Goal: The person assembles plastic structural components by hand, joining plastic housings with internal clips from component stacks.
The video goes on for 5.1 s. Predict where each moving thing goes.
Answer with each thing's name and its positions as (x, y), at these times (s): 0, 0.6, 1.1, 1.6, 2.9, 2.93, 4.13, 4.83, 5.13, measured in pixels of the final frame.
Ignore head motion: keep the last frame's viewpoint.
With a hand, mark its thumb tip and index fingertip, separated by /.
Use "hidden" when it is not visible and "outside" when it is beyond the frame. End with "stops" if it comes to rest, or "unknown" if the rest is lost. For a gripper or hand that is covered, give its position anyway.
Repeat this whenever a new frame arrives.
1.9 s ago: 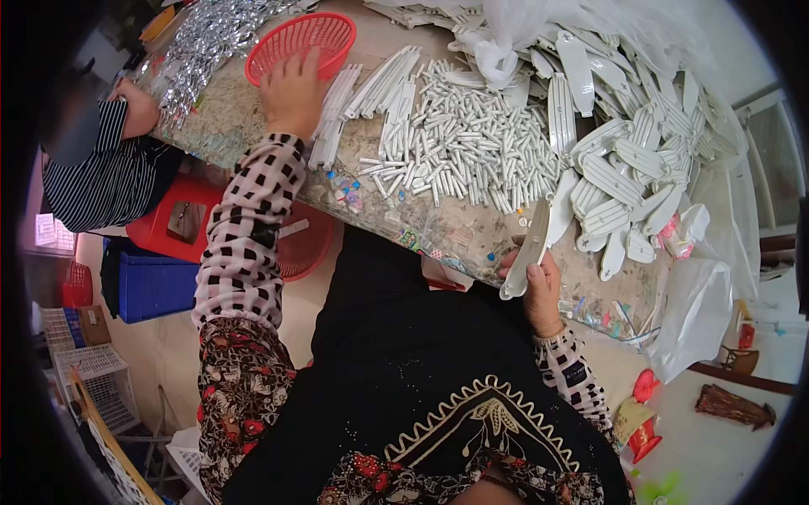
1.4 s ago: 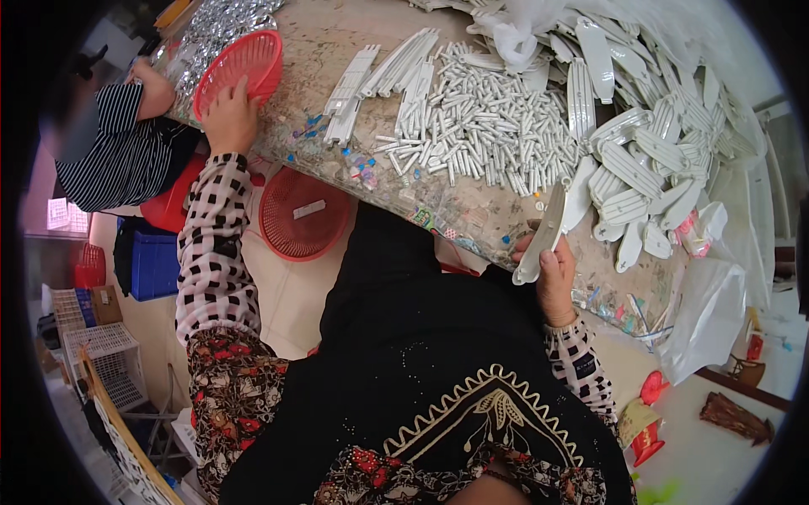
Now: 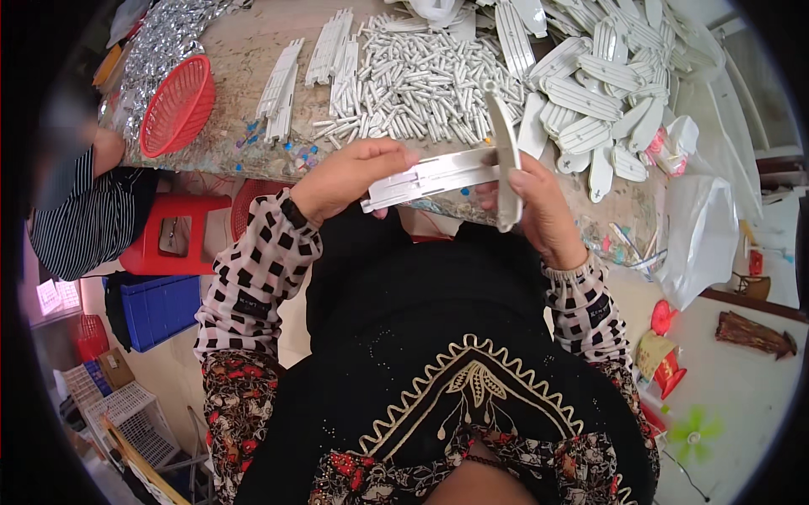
curved white plastic housing: (506, 160) (514, 177) (483, 177) (485, 192) (444, 231) (441, 229) (349, 184) (349, 184) (355, 181)
flat white plastic clip: (430, 177) (435, 139) (451, 186) (451, 201) (441, 218) (438, 218) (343, 178) (345, 174) (351, 171)
left hand: (413, 161)/(415, 178) (408, 122)/(417, 79) (436, 144)/(460, 104) (459, 174)/(467, 121) (445, 253)/(449, 219) (441, 254)/(444, 221) (346, 207)/(334, 202) (342, 204)/(328, 197) (341, 205)/(328, 196)
right hand: (511, 168)/(487, 156) (532, 181)/(486, 177) (475, 235)/(494, 166) (482, 253)/(484, 180) (474, 223)/(475, 208) (469, 222)/(470, 207) (353, 154)/(350, 138) (365, 163)/(357, 150) (361, 147)/(362, 142)

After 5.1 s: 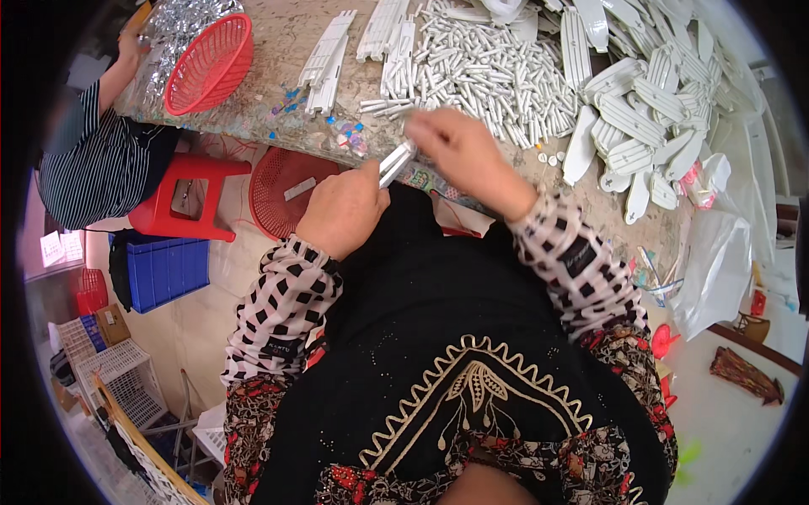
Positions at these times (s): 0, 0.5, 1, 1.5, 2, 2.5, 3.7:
curved white plastic housing: (397, 168) (396, 172) (451, 152) (739, 284) (795, 328) (701, 263) hidden
left hand: (380, 191)/(365, 180) (381, 194)/(368, 183) (461, 142)/(471, 131) (582, 214)/(579, 212) (561, 215)/(563, 217) (563, 223)/(567, 223) (558, 227)/(563, 226)
right hand: (412, 133)/(412, 128) (375, 114)/(386, 120) (480, 198)/(465, 187) (708, 305)/(696, 302) (752, 321)/(742, 317) (695, 298)/(676, 294) (644, 198)/(645, 186)

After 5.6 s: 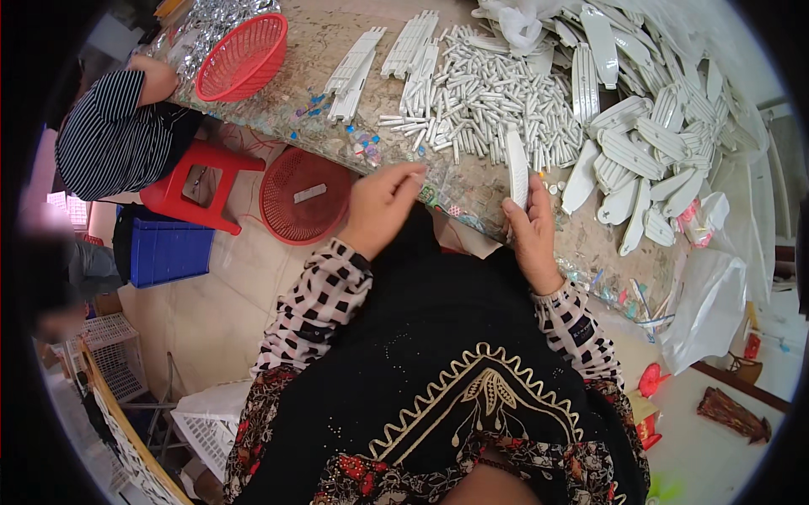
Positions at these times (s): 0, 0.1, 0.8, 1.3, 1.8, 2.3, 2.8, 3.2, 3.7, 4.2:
curved white plastic housing: (517, 170) (511, 171) (506, 178) (504, 180) (504, 180) (518, 181) (518, 230) (507, 206) (510, 217) (518, 214)
flat white plastic clip: (354, 59) (354, 59) (354, 59) (354, 59) (348, 58) (269, 105) (454, 211) (469, 216) (483, 217) (482, 221)
left hand: (427, 185)/(427, 172) (391, 155)/(391, 144) (375, 134)/(371, 129) (363, 108)/(354, 95) (337, 84)/(310, 78) (253, 70)/(240, 58) (466, 157)/(472, 147) (460, 164)/(488, 154) (478, 185)/(493, 145) (483, 182)/(496, 148)
right hand: (505, 200)/(521, 174) (501, 205)/(518, 177) (495, 211)/(514, 179) (491, 214)/(512, 180) (490, 214)/(512, 181) (513, 210)/(516, 180) (541, 234)/(498, 206) (498, 257)/(516, 198) (490, 272)/(515, 207) (509, 271)/(521, 203)

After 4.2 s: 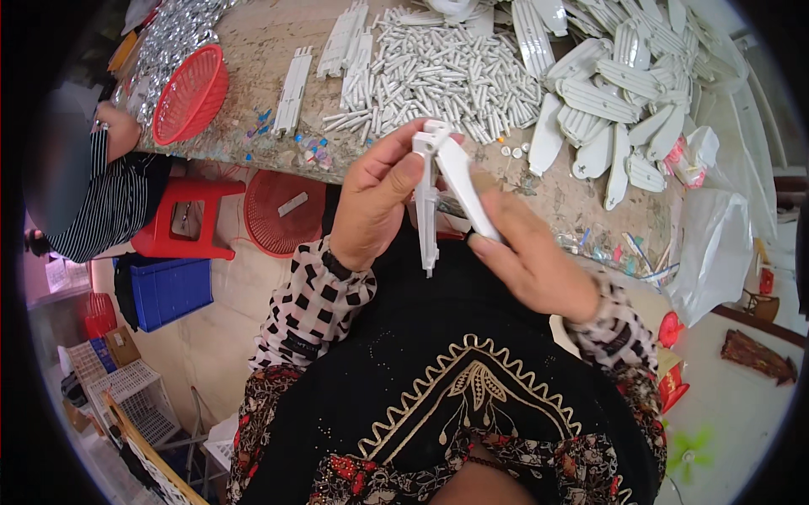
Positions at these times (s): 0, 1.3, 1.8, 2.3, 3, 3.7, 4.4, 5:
curved white plastic housing: (464, 187) (413, 215) (391, 180) (392, 175) (397, 177) (509, 161) (767, 256) hidden
flat white plastic clip: (426, 202) (405, 198) (383, 170) (388, 165) (392, 169) hidden hidden hidden
small white plastic pin: hidden hidden (416, 125) (405, 152) hidden hidden hidden hidden
left hand: (419, 162)/(435, 122) (413, 232)/(412, 210) (378, 200)/(367, 190) (379, 193)/(363, 186) (378, 196)/(367, 185) (514, 137)/(522, 131) (528, 198)/(531, 200) (530, 207)/(536, 206)
right hand: (473, 247)/(473, 174) (439, 188)/(434, 174) (420, 143)/(414, 121) (415, 159)/(411, 144) (375, 116)/(388, 122) (505, 235)/(491, 222) (727, 297)/(719, 296) (751, 241)/(739, 251)

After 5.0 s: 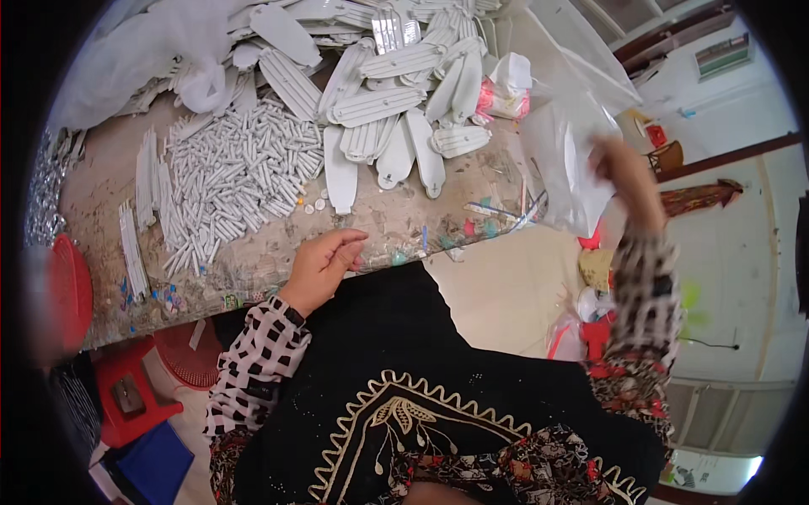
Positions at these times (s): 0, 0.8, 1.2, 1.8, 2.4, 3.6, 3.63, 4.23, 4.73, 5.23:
curved white plastic housing: (460, 140) (462, 122) (286, 228) (296, 262) (305, 210) (278, 290) (279, 290) (269, 277) (309, 313) (310, 316)
flat white plastic clip: (133, 252) (133, 252) (133, 252) (133, 252) (126, 274) (226, 324) (225, 325) (232, 276) (297, 311) (296, 311)
left hand: (357, 242)/(365, 236) (359, 235)/(368, 232) (268, 225)/(273, 222) (163, 261)/(140, 256) (136, 310)/(103, 294) (214, 327)/(214, 251) (211, 331)/(215, 252) (230, 280)/(236, 221) (319, 320)/(275, 238) (313, 339)/(301, 310)
right hand: (609, 129)/(600, 146) (463, 153)/(455, 133) (325, 255)/(308, 226) (311, 258)/(282, 278) (311, 249)/(286, 214) (311, 335)/(265, 288) (312, 336)/(265, 289) (292, 330)/(262, 271) (323, 314)/(304, 297) (322, 305)/(312, 287)

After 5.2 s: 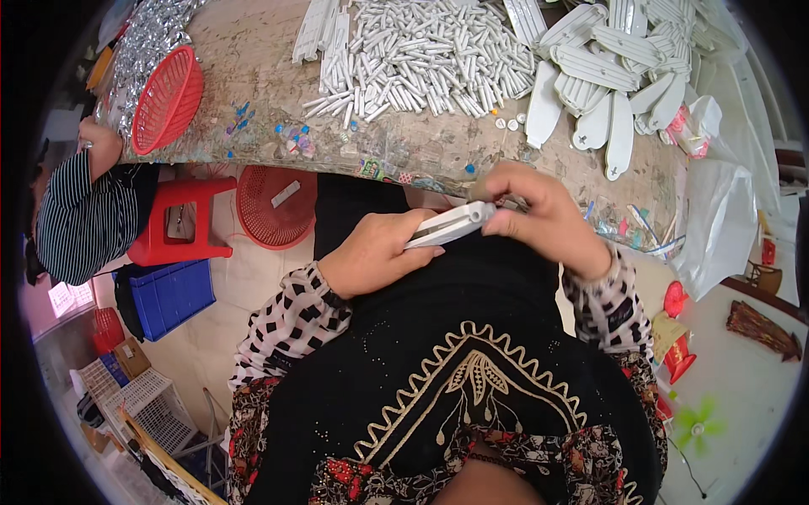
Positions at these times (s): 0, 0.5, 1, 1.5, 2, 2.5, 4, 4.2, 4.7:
curved white plastic housing: (451, 232) (423, 162) (434, 155) (422, 164) (436, 155) (423, 160) (668, 213) (745, 229) (688, 191)
flat white plastic clip: (446, 218) (419, 150) (431, 145) (421, 153) (432, 146) (421, 149) hidden hidden hidden
small white plastic pin: hidden hidden (474, 114) (465, 125) (456, 136) hidden hidden hidden hidden
left hand: (438, 257)/(439, 222) (403, 192)/(394, 165) (401, 182)/(401, 156) (399, 181)/(400, 156) (399, 181)/(398, 162) (397, 182)/(397, 153) (538, 169)/(541, 171) (520, 169)/(525, 172) (522, 175)/(527, 175)
right hand: (483, 226)/(480, 203) (475, 116)/(483, 114) (488, 128)/(489, 121) (456, 161)/(453, 153) (434, 82)/(442, 96) (405, 85)/(415, 93) (658, 250)/(662, 257) (686, 245)/(684, 250) (692, 221)/(679, 221)

